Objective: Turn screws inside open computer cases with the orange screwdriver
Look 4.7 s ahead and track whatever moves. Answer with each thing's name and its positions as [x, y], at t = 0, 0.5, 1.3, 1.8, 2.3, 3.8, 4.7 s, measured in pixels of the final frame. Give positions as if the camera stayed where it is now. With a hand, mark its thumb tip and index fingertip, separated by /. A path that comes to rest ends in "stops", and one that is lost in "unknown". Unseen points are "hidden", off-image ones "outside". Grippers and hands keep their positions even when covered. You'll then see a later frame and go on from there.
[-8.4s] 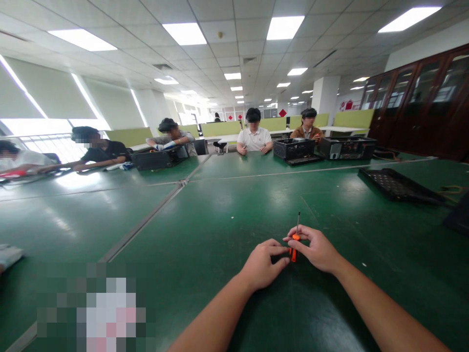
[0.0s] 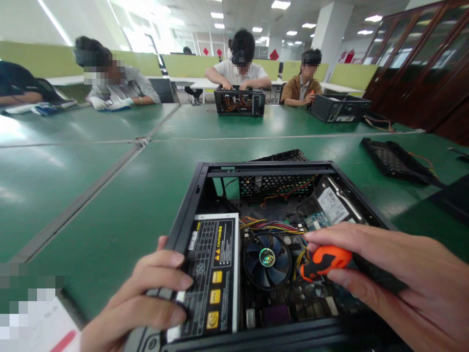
orange and black screwdriver: [322, 262] [319, 275] [267, 265] [252, 273] [255, 208] [438, 308] [190, 221]
right hand: [332, 275]/[309, 245] [321, 290]/[310, 272] [274, 273]/[250, 259] [269, 274]/[230, 269] [262, 214]/[241, 198] [415, 317]/[394, 248] [176, 240]/[183, 189]

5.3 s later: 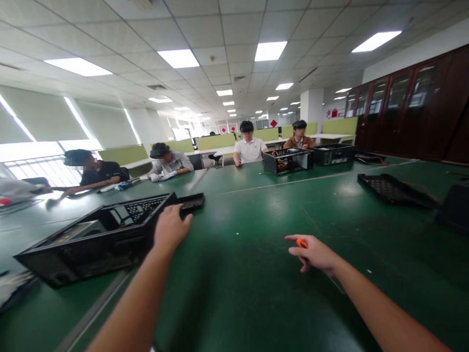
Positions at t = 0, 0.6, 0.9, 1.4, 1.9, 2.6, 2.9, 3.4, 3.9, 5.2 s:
orange and black screwdriver: [304, 245] [317, 258] [316, 260] [313, 261] [312, 262] [309, 261] [308, 257] stops
open black computer case: [103, 240] [97, 251] stops
left hand: [192, 218]/[184, 209] [274, 264]/[279, 254] [270, 262]/[275, 255] [276, 270]/[282, 264] [277, 274]/[283, 267] [278, 276]/[286, 269] [279, 277]/[285, 270] [278, 278]/[286, 271] stops
right hand: [291, 252]/[285, 238] [305, 249]/[291, 243] [303, 251]/[289, 246] [300, 252]/[288, 248] [298, 254]/[288, 250] [295, 258]/[287, 253] [294, 259]/[287, 253] [294, 262]/[287, 254] stops

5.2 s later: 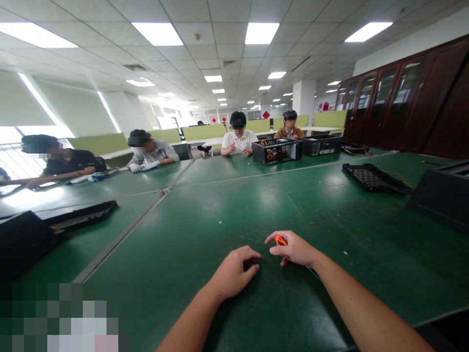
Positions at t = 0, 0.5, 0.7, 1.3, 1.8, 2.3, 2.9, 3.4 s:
orange and black screwdriver: [283, 242] [281, 244] [282, 244] [282, 245] [283, 242] [277, 238] [273, 239] [276, 235]
left hand: [257, 267]/[264, 261] [257, 267]/[264, 261] [257, 268]/[264, 261] [257, 268]/[264, 261] [257, 267]/[259, 235] [263, 261]/[264, 256] [254, 251]/[251, 240] [249, 243]/[249, 246]
right hand: [270, 252]/[266, 244] [270, 254]/[266, 246] [270, 254]/[266, 247] [271, 255]/[266, 247] [276, 246]/[268, 237] [281, 224]/[279, 224] [278, 238]/[276, 228] [281, 234]/[279, 224]

